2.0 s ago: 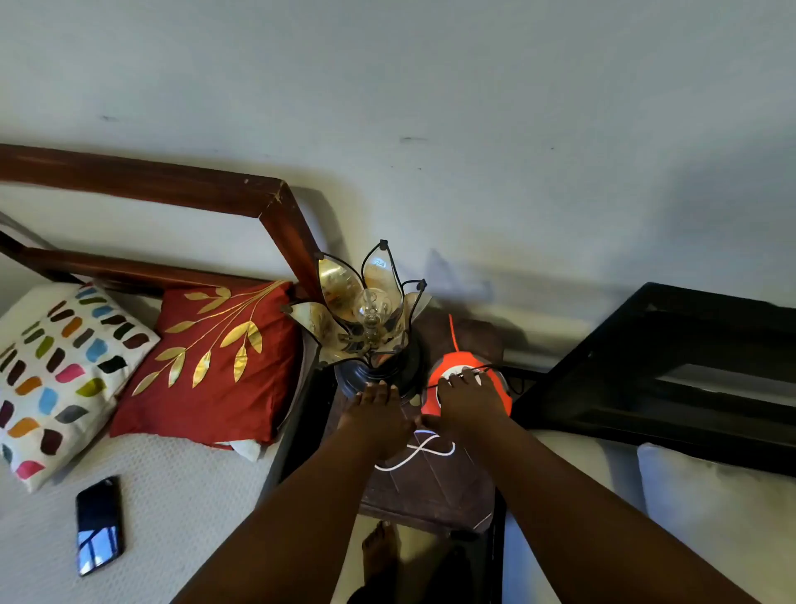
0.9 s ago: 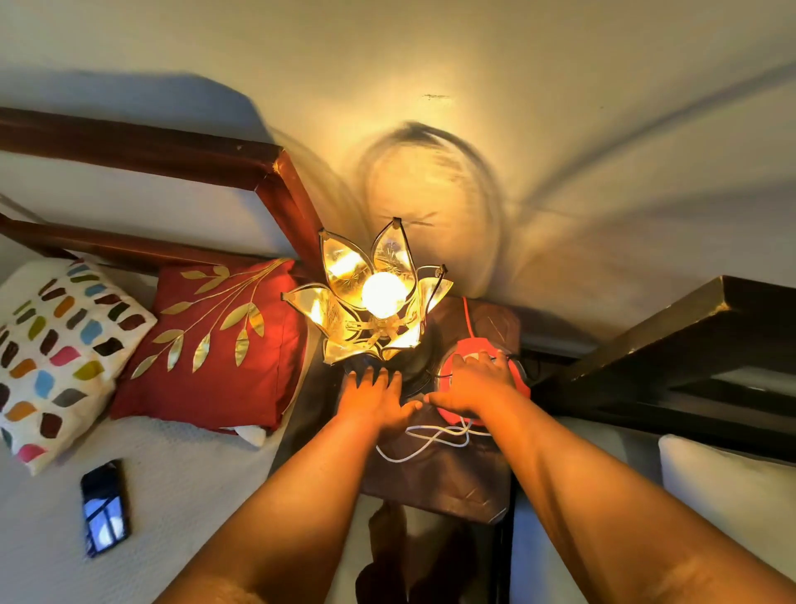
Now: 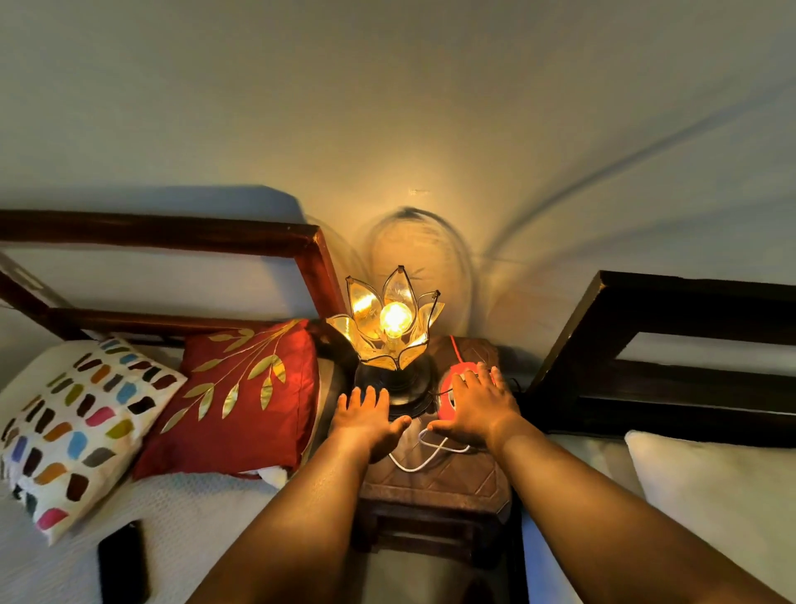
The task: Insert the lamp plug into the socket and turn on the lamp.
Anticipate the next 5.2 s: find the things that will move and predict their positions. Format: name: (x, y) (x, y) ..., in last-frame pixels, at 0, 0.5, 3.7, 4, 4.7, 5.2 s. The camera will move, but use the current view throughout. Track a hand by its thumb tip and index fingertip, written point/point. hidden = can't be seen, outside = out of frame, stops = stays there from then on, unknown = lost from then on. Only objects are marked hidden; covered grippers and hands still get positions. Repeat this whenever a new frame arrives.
left hand: (406, 414)/(382, 384) (379, 389)/(364, 358) outside outside (613, 161)/(611, 98) (406, 274)/(387, 214)
right hand: (427, 420)/(458, 367) (395, 402)/(447, 319) unknown

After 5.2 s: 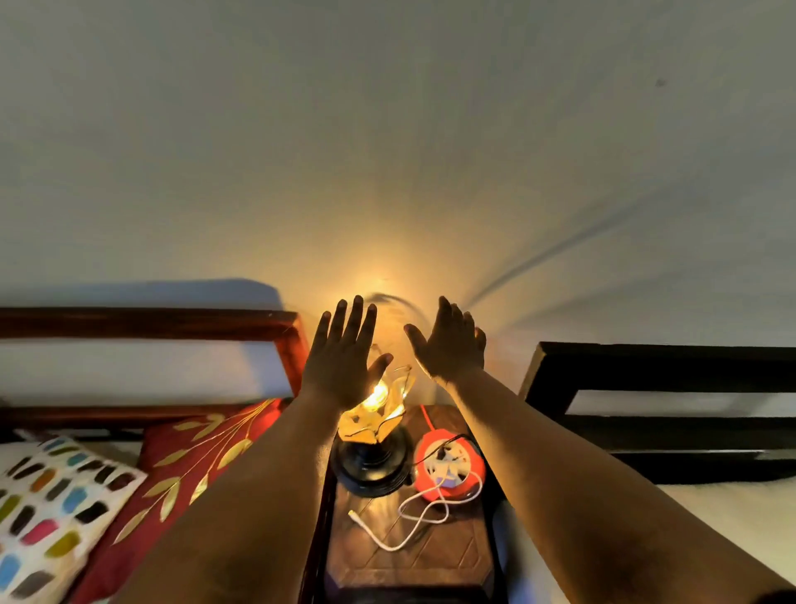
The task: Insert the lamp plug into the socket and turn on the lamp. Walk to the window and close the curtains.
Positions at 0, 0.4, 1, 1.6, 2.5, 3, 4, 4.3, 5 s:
left hand: (388, 353)/(369, 303) (297, 441)/(264, 392) outside outside unknown
right hand: (410, 322)/(444, 297) (326, 403)/(356, 359) outside/(232, 553) outside unknown

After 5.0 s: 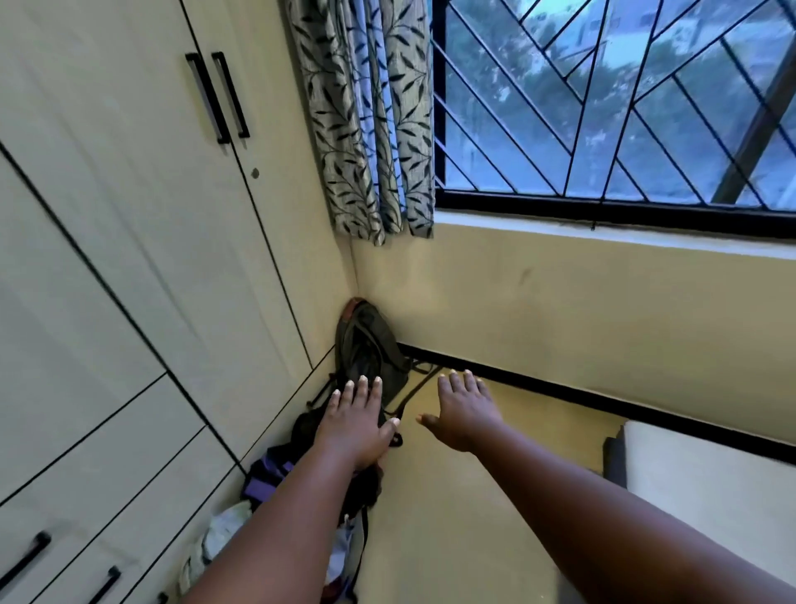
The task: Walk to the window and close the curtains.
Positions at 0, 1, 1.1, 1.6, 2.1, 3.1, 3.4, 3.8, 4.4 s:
grey leaf-patterned curtain panel: (405, 122) (405, 122) (405, 122) (405, 122) (405, 122) outside outside outside outside
left hand: (393, 413)/(373, 372) (423, 218)/(410, 192) (423, 201)/(407, 177) (404, 114)/(386, 91) outside outside outside outside outside
right hand: (418, 409)/(443, 366) (427, 219)/(445, 193) (429, 205)/(444, 179) (404, 139)/(412, 111) outside outside outside outside outside

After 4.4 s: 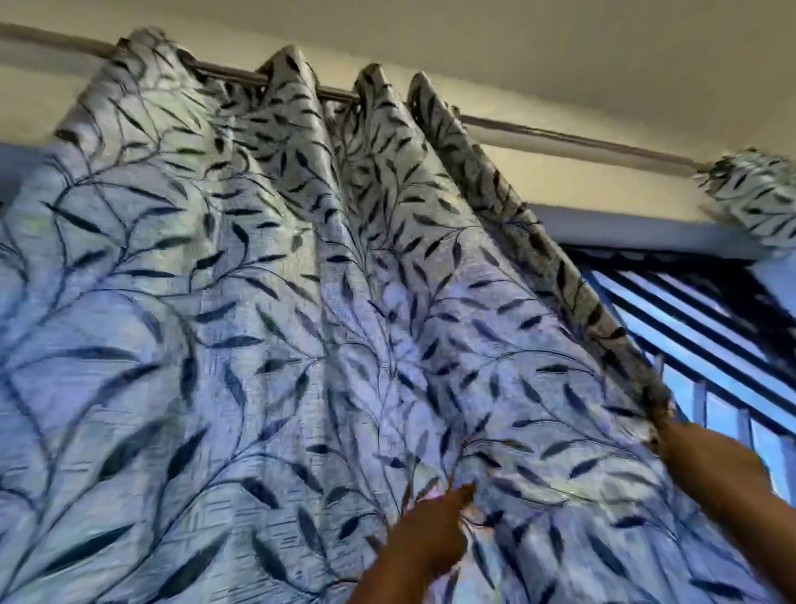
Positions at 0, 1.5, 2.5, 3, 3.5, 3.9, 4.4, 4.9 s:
grey leaf-patterned curtain panel: (342, 342) (242, 403) outside stops
left hand: (457, 530)/(481, 480) outside outside outside unknown
right hand: (654, 438)/(657, 412) (103, 514)/(145, 438) outside unknown

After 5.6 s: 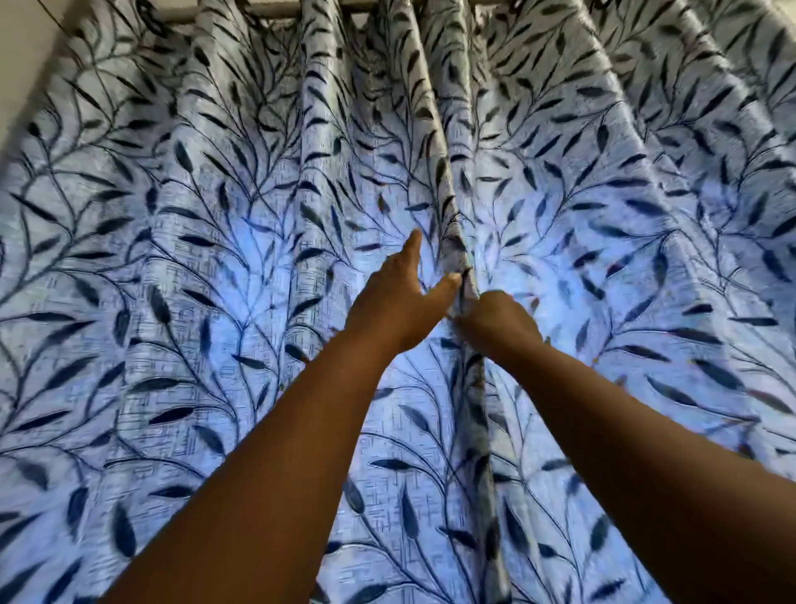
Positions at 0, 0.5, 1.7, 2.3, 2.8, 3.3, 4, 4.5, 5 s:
grey leaf-patterned curtain panel: (628, 280) (677, 280) (685, 260) (685, 260) (601, 249) (614, 242) (765, 344) stops
grey leaf-patterned curtain panel: (236, 299) (236, 299) (236, 299) (236, 299) (328, 248) (392, 242) (556, 269) stops
left hand: (455, 273)/(413, 224) (477, 314)/(452, 278) (761, 252)/(667, 215) (483, 233)/(444, 192) (427, 224)/(394, 189) (484, 258)/(447, 202) (715, 193)/(682, 153) (764, 276)/(702, 231) outside
right hand: (453, 318)/(471, 320) (434, 350)/(437, 339) outside/(786, 322) (513, 223)/(538, 186) (419, 208)/(413, 180) (468, 245)/(446, 245) (697, 201)/(718, 167) (730, 274)/(734, 249) outside/(786, 310)

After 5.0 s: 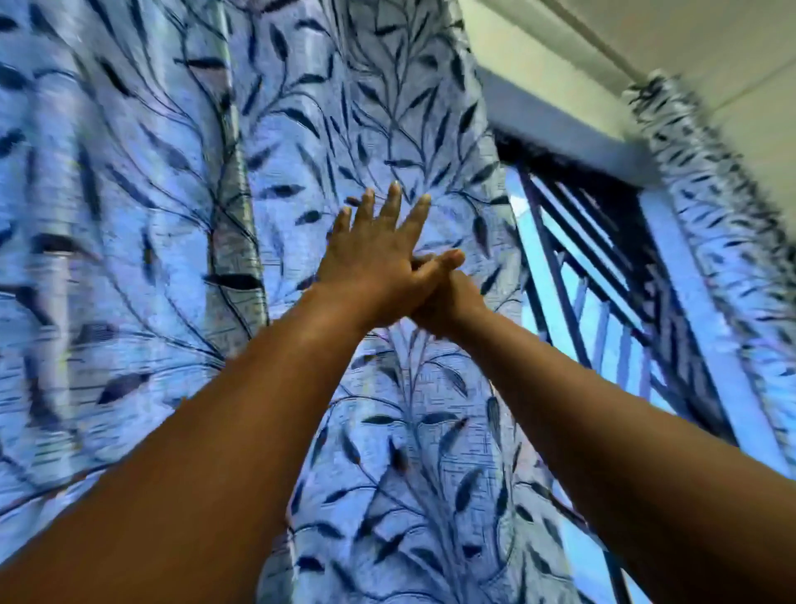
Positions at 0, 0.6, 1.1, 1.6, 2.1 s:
left hand: (456, 253)/(424, 188) (648, 312)/(618, 264) (675, 341)/(650, 307) (714, 343)/(690, 308) (753, 329)/(732, 297)
right hand: (396, 290)/(387, 285) (591, 336)/(585, 324) (661, 350)/(668, 335) (735, 376)/(745, 341) (767, 332)/outside

